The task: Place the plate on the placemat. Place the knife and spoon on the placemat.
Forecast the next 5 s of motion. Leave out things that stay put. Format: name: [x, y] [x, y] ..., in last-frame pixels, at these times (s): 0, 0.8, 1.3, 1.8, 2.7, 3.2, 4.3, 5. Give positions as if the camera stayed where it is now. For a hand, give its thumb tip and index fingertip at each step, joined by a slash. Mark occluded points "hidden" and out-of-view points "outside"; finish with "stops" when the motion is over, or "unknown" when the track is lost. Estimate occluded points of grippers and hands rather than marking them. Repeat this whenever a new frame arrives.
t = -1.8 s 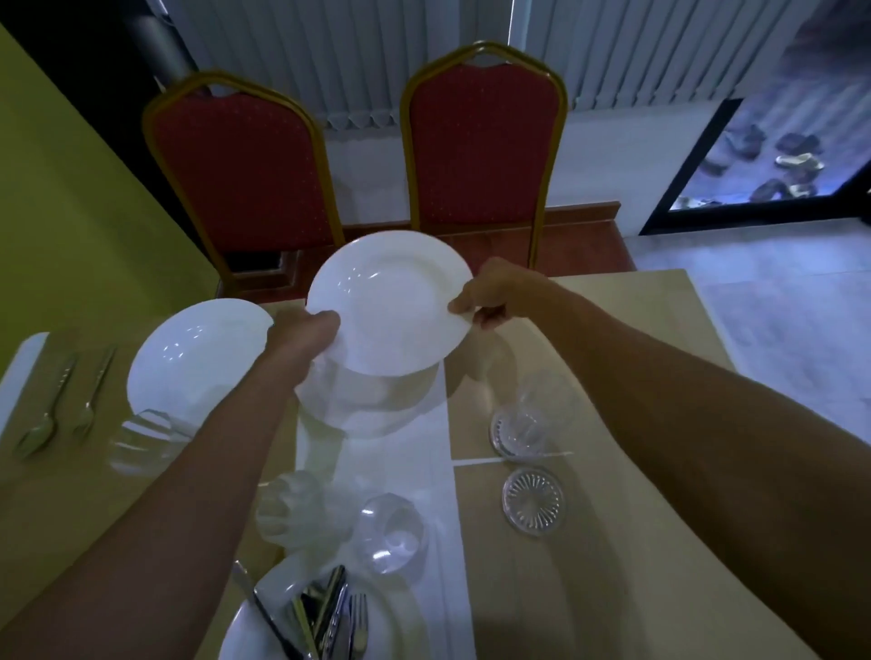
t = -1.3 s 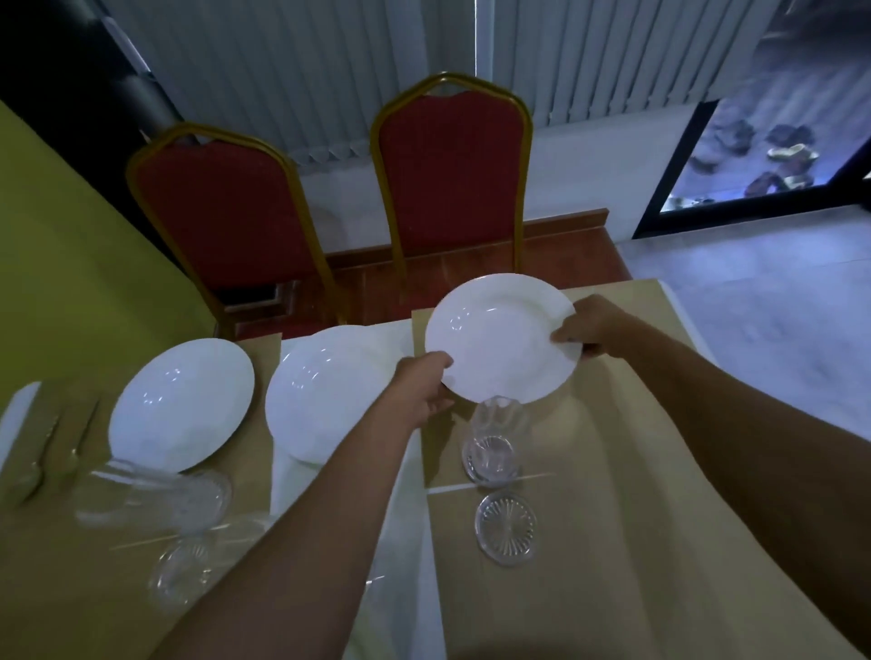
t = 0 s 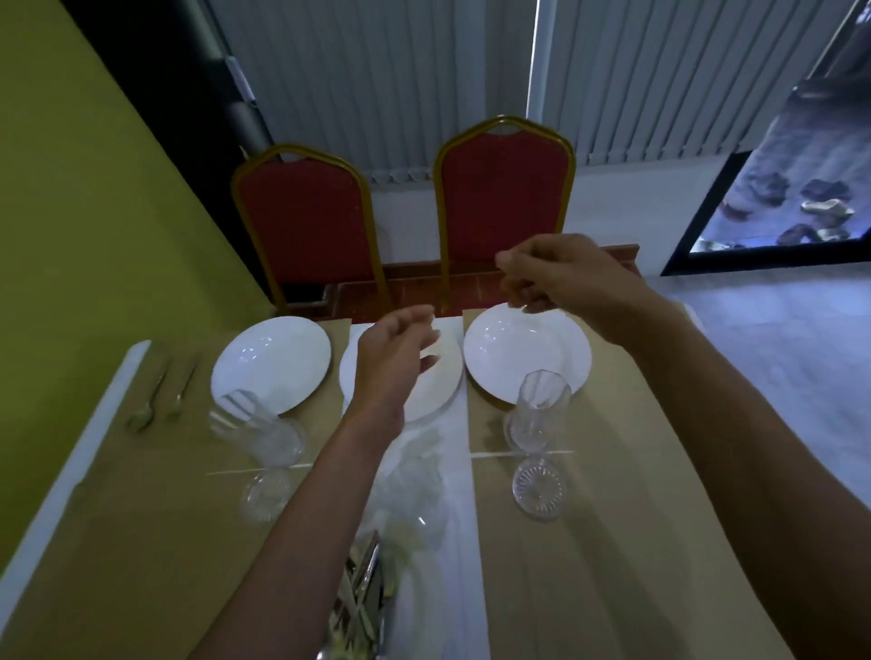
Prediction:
silver table knife: hidden hidden [274, 549] [271, 574] [217, 633] [245, 614] [697, 481] [650, 418]
silver spoon: hidden hidden hidden hidden outside outside [818, 441] [697, 342]
left hand: [424, 324]/[431, 311] [123, 615]/[126, 606] [170, 636]/[183, 625] [227, 595]/[245, 595] [195, 605]/[204, 627] [218, 590]/[232, 604] [674, 434]/[680, 453] [635, 383]/[643, 396]
right hand: [500, 256]/[501, 272] [127, 549]/[159, 535] [266, 568]/[297, 557] [271, 590]/[278, 607] [345, 623]/[347, 635] [323, 580]/[327, 593] [752, 416]/[750, 430] [668, 347]/[671, 337]

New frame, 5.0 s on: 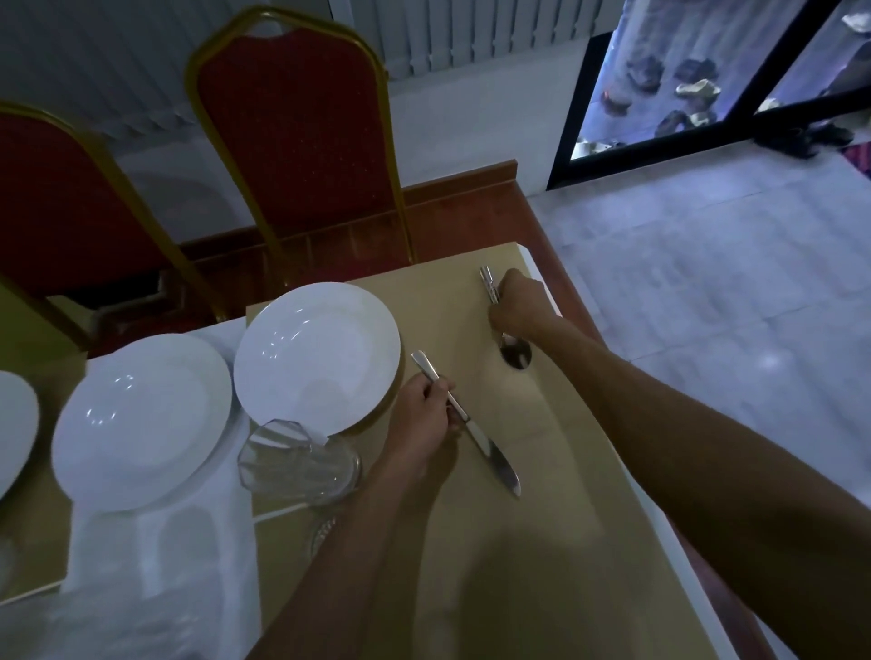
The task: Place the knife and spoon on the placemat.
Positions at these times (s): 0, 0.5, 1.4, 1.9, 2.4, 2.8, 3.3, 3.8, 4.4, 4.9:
silver table knife: [467, 422] [466, 416] [456, 380] [471, 376] [461, 355] [434, 354] [433, 354] [430, 353] stops
left hand: [445, 379]/[458, 393] [448, 372]/[461, 382] [438, 322]/[461, 327] [425, 327]/[457, 339] [430, 419]/[437, 413] [430, 470]/[410, 431] stops
right hand: [499, 309]/[504, 295] [500, 312]/[506, 311] [464, 371]/[458, 392] [455, 375]/[461, 389] [439, 347]/[470, 365] [417, 347]/[439, 349] [418, 346]/[441, 350] [418, 344]/[437, 347] [417, 347]/[436, 352] [426, 361]/[449, 365]

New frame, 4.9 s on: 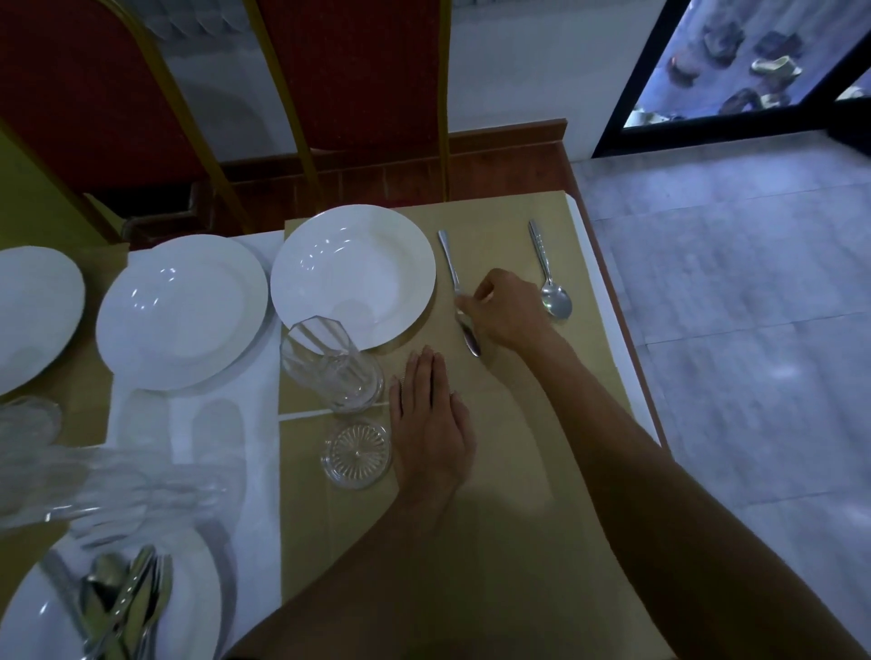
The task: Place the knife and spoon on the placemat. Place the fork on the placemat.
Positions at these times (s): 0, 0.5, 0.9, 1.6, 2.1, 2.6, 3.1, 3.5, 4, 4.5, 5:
silver fork: hidden hidden hidden [127, 603] [111, 623] [353, 594] [547, 428] [532, 352] [493, 274] [501, 273] [462, 273]
left hand: [449, 399]/[434, 360] [443, 500]/[438, 451] [201, 655]/[220, 610] outside outside outside [518, 460]/[531, 458] [446, 374]/[429, 346] [444, 370]/[424, 337] [446, 371]/[425, 337] [400, 387]/[375, 349]
right hand: [461, 294]/[482, 302] [496, 508]/[508, 490] outside/[286, 643] outside outside outside [556, 460]/[562, 477] [536, 363]/[541, 373] [499, 276]/[505, 282] [496, 281]/[510, 286] [456, 281]/[480, 291]

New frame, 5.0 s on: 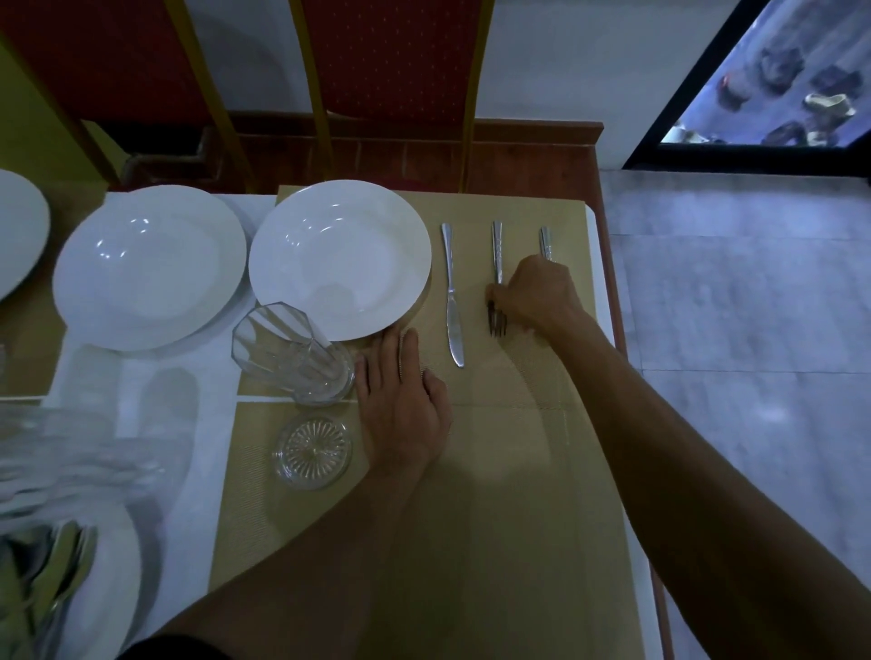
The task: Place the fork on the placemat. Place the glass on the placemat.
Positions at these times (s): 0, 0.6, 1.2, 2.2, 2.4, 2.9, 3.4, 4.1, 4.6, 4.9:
silver fork: [497, 279] [529, 284] stops
clear drinking glass: [88, 479] [88, 479] [88, 479] [154, 445] [242, 436] [337, 431] [348, 421] [362, 411] stops
left hand: [421, 373]/[404, 335] [455, 408]/[465, 391] [335, 350]/[338, 322] [155, 464]/[182, 440] [215, 440]/[259, 421] [323, 437]/[337, 408] [290, 464]/[314, 427] [68, 587]/[78, 583] [90, 618]/[112, 620] [100, 615]/[119, 615]
right hand: [490, 285]/[511, 298] [500, 376]/[520, 395] [364, 377]/[385, 312] [191, 471]/[223, 399] [262, 455]/[304, 385] [329, 454]/[372, 399] [341, 458]/[384, 400] [105, 611]/[158, 574] [147, 607]/[156, 601] [136, 595]/[135, 618]

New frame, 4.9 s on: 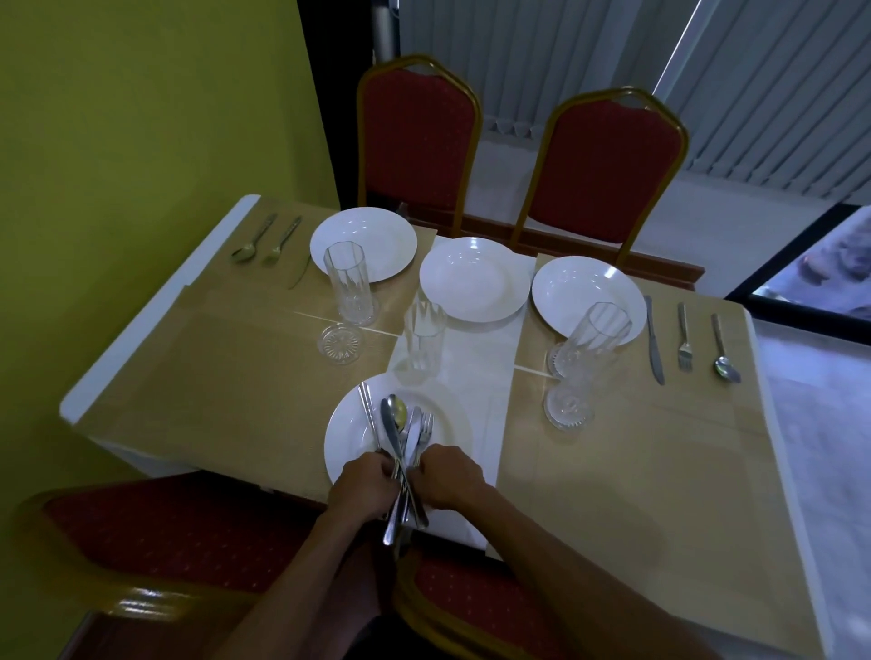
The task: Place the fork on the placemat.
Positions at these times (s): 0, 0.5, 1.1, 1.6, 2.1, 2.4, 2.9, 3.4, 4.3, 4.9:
silver fork: hidden hidden [392, 465] [362, 438] [396, 450] [433, 452] [512, 452] [574, 488] [595, 489] [681, 509]
left hand: [394, 479]/[403, 485] [391, 473]/[398, 475] [388, 473]/[389, 480] [352, 454]/[355, 467] [398, 452]/[409, 457] [428, 450]/[438, 454] [454, 448]/[458, 450] [515, 454]/[518, 458] [598, 481]/[597, 481] [681, 520]/[678, 543]
right hand: [418, 473]/[429, 483] [406, 475]/[421, 469] [416, 464]/[429, 463] [423, 450]/[432, 455] [417, 443]/[411, 436] [441, 456]/[445, 451] [509, 455]/[510, 460] [573, 486]/[589, 508] [611, 496]/[605, 493] [675, 505]/[682, 528]

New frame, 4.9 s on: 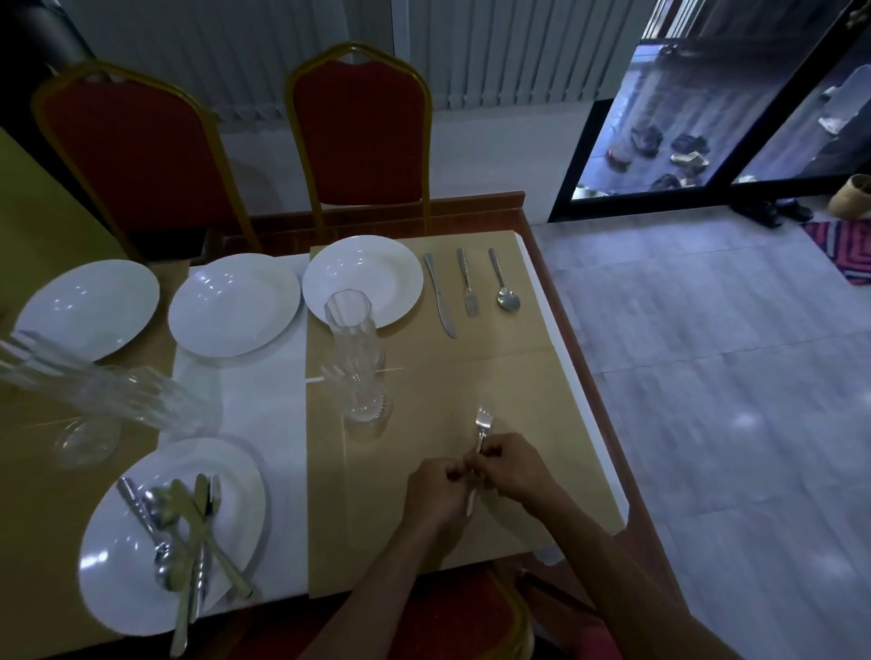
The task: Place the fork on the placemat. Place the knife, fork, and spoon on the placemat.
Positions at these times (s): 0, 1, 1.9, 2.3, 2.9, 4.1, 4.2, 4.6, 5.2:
silver fork: [478, 460] [494, 465] stops
silver spoon: [150, 532] [150, 532] [150, 532] [150, 532] [150, 532] [168, 520] [166, 518] [179, 541] [248, 500]
left hand: [474, 473]/[471, 499] [492, 486]/[492, 498] [482, 511]/[487, 513] [415, 501]/[421, 493] [232, 521]/[241, 512] [169, 521]/[163, 553] [169, 523]/[162, 555] [166, 544]/[150, 569] [174, 515]/[174, 516]
right hand: [470, 460]/[480, 478] [494, 477]/[509, 469] [495, 468]/[510, 473] [455, 460]/[467, 469] [294, 500]/[307, 513] [206, 552]/[217, 549] [207, 538]/[227, 527] [165, 533]/[169, 509] [269, 504]/[278, 502]

